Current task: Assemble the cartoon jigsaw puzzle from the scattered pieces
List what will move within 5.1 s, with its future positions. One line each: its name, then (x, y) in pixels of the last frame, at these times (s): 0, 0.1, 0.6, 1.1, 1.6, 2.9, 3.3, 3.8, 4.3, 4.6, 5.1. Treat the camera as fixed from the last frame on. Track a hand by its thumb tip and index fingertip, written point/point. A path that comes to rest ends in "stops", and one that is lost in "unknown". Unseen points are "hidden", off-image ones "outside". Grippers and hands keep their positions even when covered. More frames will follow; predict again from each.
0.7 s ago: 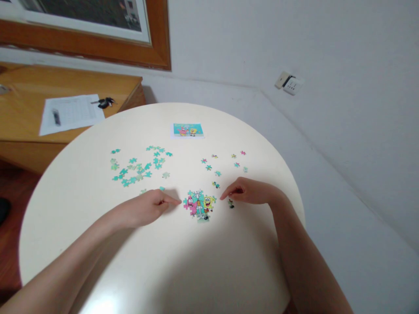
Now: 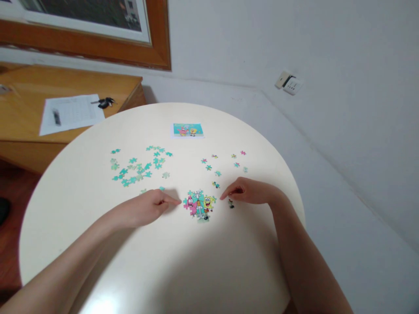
left hand: (171, 206)/(183, 209) (171, 206)/(182, 211) (175, 205)/(187, 209) (178, 208)/(192, 211) (177, 209)/(192, 211) (182, 219)/(201, 223) (184, 228)/(201, 232) (175, 212)/(183, 219) (173, 208)/(179, 217) (175, 202)/(183, 196) (178, 201)/(188, 197)
right hand: (232, 198)/(221, 202) (232, 198)/(221, 202) (233, 198)/(221, 202) (217, 197)/(200, 200) (218, 201)/(199, 207) (221, 205)/(205, 214) (221, 207)/(205, 215) (226, 198)/(213, 203) (230, 195)/(219, 200) (222, 193)/(208, 196) (220, 193)/(206, 196)

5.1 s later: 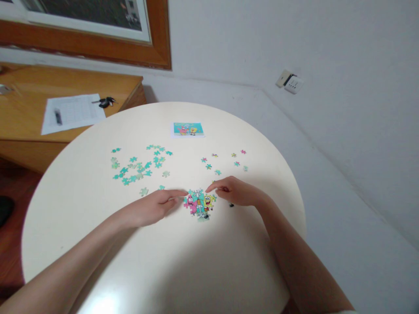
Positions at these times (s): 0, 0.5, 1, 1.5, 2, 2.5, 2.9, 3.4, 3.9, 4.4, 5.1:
left hand: (179, 199)/(189, 196) (182, 200)/(191, 204) (183, 201)/(192, 204) (182, 201)/(190, 208) (173, 199)/(184, 199) (173, 198)/(181, 205) (172, 194)/(176, 200) (170, 185)/(172, 188) (169, 184)/(170, 187) (165, 178)/(167, 178) (168, 179)/(173, 182)
right hand: (220, 192)/(207, 195) (221, 191)/(209, 195) (221, 192)/(208, 195) (222, 190)/(211, 195) (226, 189)/(215, 194) (229, 189)/(219, 197) (228, 180)/(220, 186) (227, 177)/(218, 180) (220, 182)/(214, 180) (218, 186)/(212, 182) (219, 186)/(213, 183)

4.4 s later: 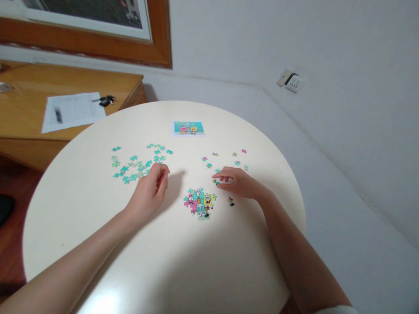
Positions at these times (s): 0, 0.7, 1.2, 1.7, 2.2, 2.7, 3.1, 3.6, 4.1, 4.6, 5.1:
left hand: (166, 176)/(167, 176) (169, 178)/(173, 181) (170, 180)/(172, 182) (164, 177)/(166, 180) (164, 179)/(166, 182) (164, 177)/(169, 178) (166, 178)/(173, 175) (163, 181)/(172, 179) (169, 180)/(174, 178) (166, 182)/(170, 186) (167, 184)/(170, 188)
right hand: (218, 184)/(213, 180) (219, 185)/(213, 182) (221, 186)/(216, 184) (228, 170)/(227, 174) (230, 165)/(226, 168) (249, 163)/(243, 163) (254, 163)/(248, 163) (253, 163)/(247, 163) (243, 168)/(246, 165) stops

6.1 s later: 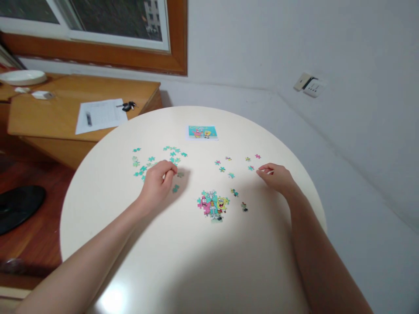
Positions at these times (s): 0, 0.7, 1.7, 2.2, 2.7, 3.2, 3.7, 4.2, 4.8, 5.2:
left hand: (169, 172)/(176, 177) (140, 160)/(148, 154) unknown

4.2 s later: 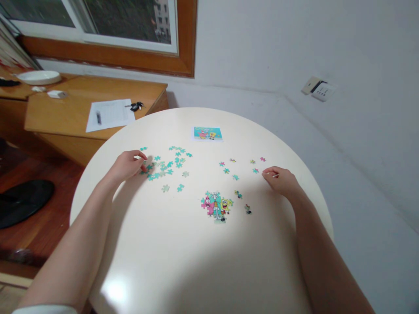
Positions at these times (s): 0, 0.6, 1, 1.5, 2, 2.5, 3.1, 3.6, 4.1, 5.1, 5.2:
left hand: (143, 163)/(147, 162) (150, 165)/(151, 165) (151, 162)/(152, 162) (153, 158)/(153, 162) (155, 162)/(152, 169) (159, 178)/(156, 179) (186, 177)/(182, 181) (193, 197)/(187, 198) (177, 180)/(172, 182) (142, 151)/(139, 150) unknown

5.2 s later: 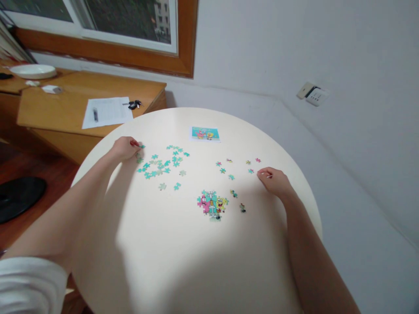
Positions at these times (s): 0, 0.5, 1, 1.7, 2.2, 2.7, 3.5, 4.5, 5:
teal jigsaw piece: (141, 145) (144, 145) (213, 183) (218, 189) (215, 194) stops
right hand: (259, 175)/(258, 175) (260, 173)/(257, 174) (224, 177)/(217, 177) (219, 190)/(217, 190) (218, 192)/(217, 194) (218, 193)/(217, 195) (218, 193)/(218, 195) (221, 191)/(218, 193) (221, 190)/(218, 192)

